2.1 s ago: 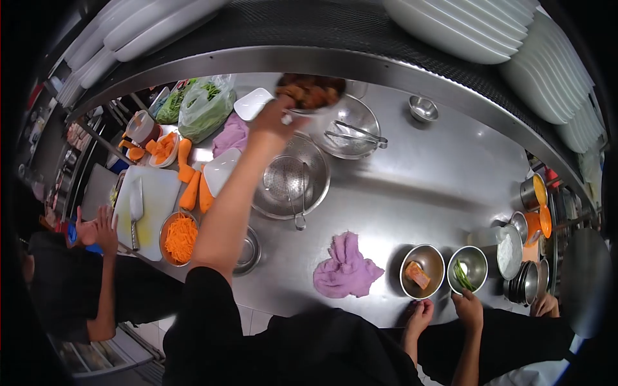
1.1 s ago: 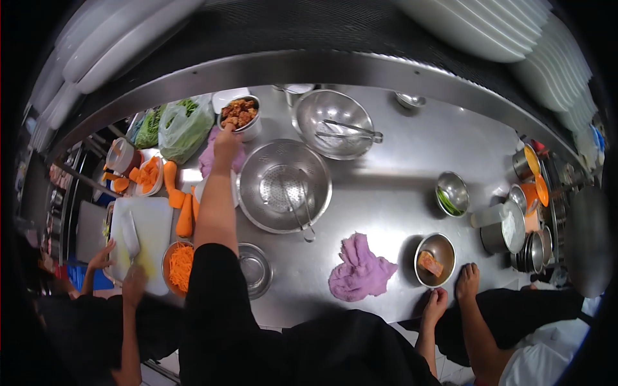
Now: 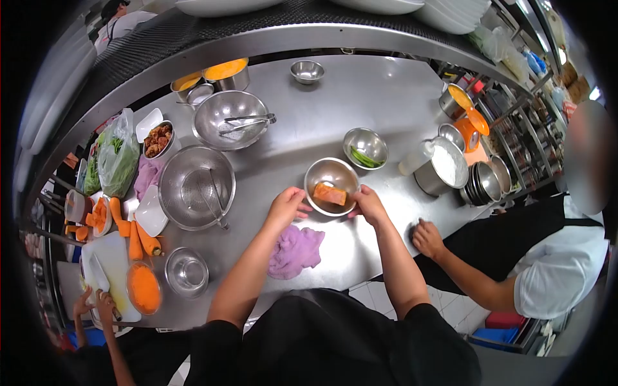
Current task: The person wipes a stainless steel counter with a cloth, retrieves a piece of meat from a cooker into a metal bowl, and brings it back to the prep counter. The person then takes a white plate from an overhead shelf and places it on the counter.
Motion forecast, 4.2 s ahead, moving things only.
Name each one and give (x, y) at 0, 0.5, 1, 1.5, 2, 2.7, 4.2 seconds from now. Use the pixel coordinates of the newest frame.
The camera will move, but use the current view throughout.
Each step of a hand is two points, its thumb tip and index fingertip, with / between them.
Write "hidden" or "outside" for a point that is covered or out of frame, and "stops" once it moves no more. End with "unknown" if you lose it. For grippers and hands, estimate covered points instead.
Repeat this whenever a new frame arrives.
medium steel bowl: (331, 186) (362, 153) (321, 203) (356, 227) (432, 187) (488, 183) hidden
piece of pork belly: (330, 194) (364, 156) (324, 203) (374, 180) hidden hidden (235, 131)
small steel bowl of green vegetables: (365, 149) (365, 149) (365, 149) (365, 149) (364, 136) (301, 118) (311, 109)
left hand: (304, 188)/(305, 190) (271, 213)/(265, 208) (313, 213)/(308, 198) (368, 187)/(373, 169) (371, 153)/(367, 136) (310, 132)/(307, 119) (180, 200)/(183, 199)
right hand: (350, 190)/(349, 187) (382, 161)/(380, 160) (344, 204)/(346, 207) (377, 231)/(379, 236) (447, 198)/(444, 204) (471, 141)/(467, 145) (261, 116)/(268, 104)

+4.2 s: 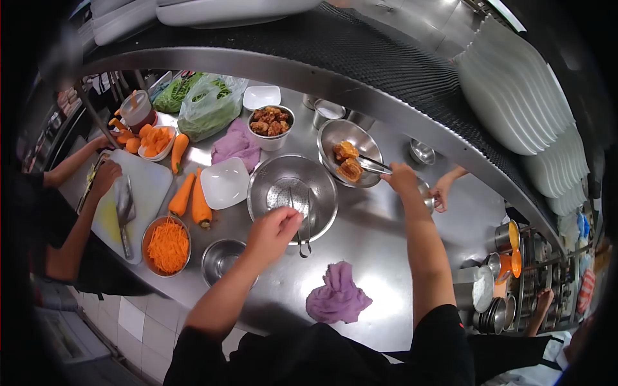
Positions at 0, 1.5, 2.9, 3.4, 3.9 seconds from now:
piece of pork belly: (350, 169) (137, 193) (143, 189) stops
large steel mixing bowl: (351, 152) (128, 178) (354, 156) (352, 149) (352, 149)
metal tongs: (373, 165) (364, 260) (361, 174) stops
left hand: (300, 216)/(298, 214) (104, 187)/(105, 190) (327, 151)/(320, 146) (329, 136)/(316, 120) (299, 301)/(296, 293)
right hand: (382, 174)/(392, 167) (372, 283)/(367, 285) (395, 232)/(408, 219) (389, 300)/(391, 295) (387, 291)/(385, 286)

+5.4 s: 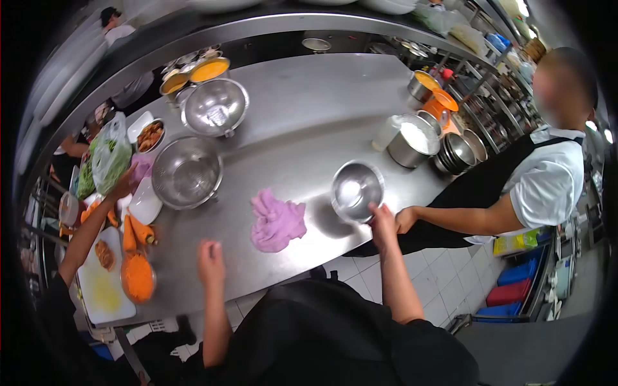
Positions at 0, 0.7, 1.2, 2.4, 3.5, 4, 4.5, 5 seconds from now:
empty shallow steel bowl: (356, 191) (465, 146) hidden hidden hidden hidden hidden hidden
left hand: (217, 243)/(212, 240) (206, 247)/(195, 246) (204, 246)/(195, 244) (202, 249)/(191, 247) (177, 236)/(167, 234) (175, 239)/(173, 242) stops
right hand: (371, 200)/(369, 201) (449, 117)/(445, 119) (334, 114)/(332, 113) (301, 166)/(298, 156) (339, 177)/(344, 168) stops

